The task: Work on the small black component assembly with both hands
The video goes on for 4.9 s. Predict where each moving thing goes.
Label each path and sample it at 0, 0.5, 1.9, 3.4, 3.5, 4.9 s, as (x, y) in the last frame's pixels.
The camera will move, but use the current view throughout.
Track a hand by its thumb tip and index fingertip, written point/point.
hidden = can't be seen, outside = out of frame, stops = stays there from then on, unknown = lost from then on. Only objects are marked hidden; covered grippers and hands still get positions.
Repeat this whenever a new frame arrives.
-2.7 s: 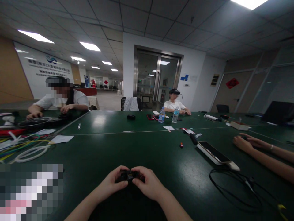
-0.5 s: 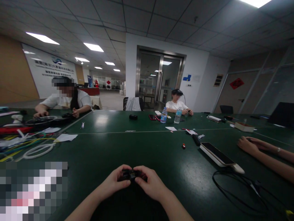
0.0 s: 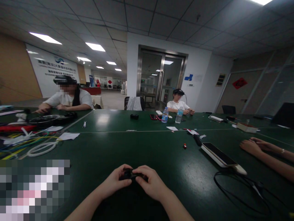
small dark metal clip: (133, 174) hidden (133, 175) (153, 157) (152, 157) hidden
left hand: (132, 182)/(133, 172) (133, 185)/(135, 173) (132, 183)/(135, 170) (131, 182)/(133, 168) (131, 182)/(133, 168) (134, 174)/(133, 171)
right hand: (138, 179)/(132, 172) (135, 182)/(132, 176) (135, 183)/(133, 176) (155, 157)/(154, 152) (154, 157)/(154, 152) (134, 184)/(131, 172)

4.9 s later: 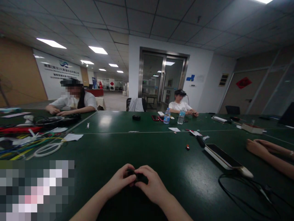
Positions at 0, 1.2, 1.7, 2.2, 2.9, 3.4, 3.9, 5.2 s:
small dark metal clip: hidden hidden (136, 175) (137, 175) (136, 175) (136, 174) (136, 175) (145, 164)
left hand: (136, 176)/(135, 172) (137, 177)/(134, 173) (135, 179)/(136, 170) (136, 178)/(136, 170) (135, 176)/(136, 171) (134, 180)/(135, 167) (135, 183)/(136, 169) (133, 180)/(135, 168)
right hand: (137, 185)/(134, 173) (137, 185)/(133, 173) (140, 181)/(136, 172) (140, 181)/(136, 171) (139, 183)/(136, 172) (139, 180)/(136, 172) (138, 182)/(135, 174) (146, 166)/(145, 163)

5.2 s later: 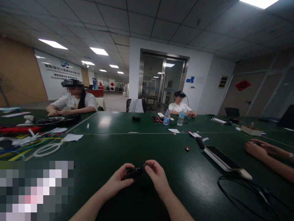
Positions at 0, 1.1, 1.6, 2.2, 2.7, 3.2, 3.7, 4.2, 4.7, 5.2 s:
small dark metal clip: (144, 165) (148, 163) (136, 174) (135, 177) (136, 173) (136, 173) (136, 175) stops
left hand: (133, 181)/(134, 168) (133, 181)/(134, 168) (134, 182)/(136, 170) (135, 181)/(135, 173) (132, 172)/(135, 167) (134, 177)/(135, 168) (134, 179)/(135, 169) (135, 181)/(136, 172) (136, 183)/(137, 172) (135, 180)/(135, 170)
right hand: (146, 167)/(144, 164) (149, 164)/(149, 159) (137, 181)/(135, 175) (136, 184)/(133, 174) (139, 179)/(138, 166) (140, 176)/(136, 169) (140, 176)/(134, 171) (138, 180)/(135, 175) stops

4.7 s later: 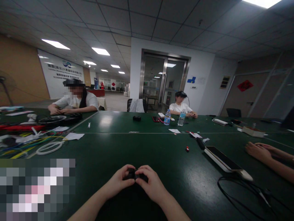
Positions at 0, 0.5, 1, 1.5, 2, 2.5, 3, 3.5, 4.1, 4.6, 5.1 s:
small dark metal clip: (136, 174) (135, 175) (135, 173) (137, 173) (137, 174) (137, 173) (137, 174) (137, 173) (137, 173) (141, 168) (149, 160)
left hand: (135, 181)/(136, 170) (135, 179)/(135, 168) (133, 175)/(134, 168) (134, 178)/(135, 165) (135, 180)/(136, 168) (135, 180)/(135, 167) (134, 180)/(136, 168) (134, 180)/(136, 167) (134, 179)/(135, 167) (133, 177)/(135, 166) (133, 176)/(134, 165)
right hand: (138, 180)/(135, 175) (138, 179)/(134, 173) (139, 178)/(135, 171) (139, 179)/(136, 168) (138, 180)/(136, 174) (139, 180)/(136, 174) (138, 180)/(136, 174) (138, 179)/(136, 174) (139, 179)/(136, 173) (142, 171)/(141, 165) (150, 163)/(150, 158)

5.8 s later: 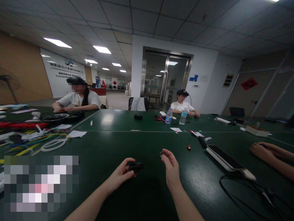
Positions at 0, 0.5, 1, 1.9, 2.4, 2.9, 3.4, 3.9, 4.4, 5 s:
small black component body: (135, 166) (135, 167) (136, 169) stops
small dark metal clip: (162, 153) (156, 156) (139, 169) stops
left hand: (133, 172)/(135, 162) (133, 172)/(135, 162) (135, 173)/(136, 163) (137, 168)/(137, 166) (138, 169)/(136, 167) (139, 170)/(137, 167) (139, 169)/(137, 167) (138, 167)/(137, 167) (137, 175)/(136, 162) (137, 175)/(137, 167)
right hand: (163, 155)/(163, 150) (156, 158)/(155, 155) (140, 173)/(138, 167) (141, 177)/(140, 163) (140, 178)/(139, 164) (140, 178)/(139, 164) (141, 177)/(140, 163) (142, 175)/(138, 168) (142, 173)/(138, 167) (143, 172)/(141, 161)

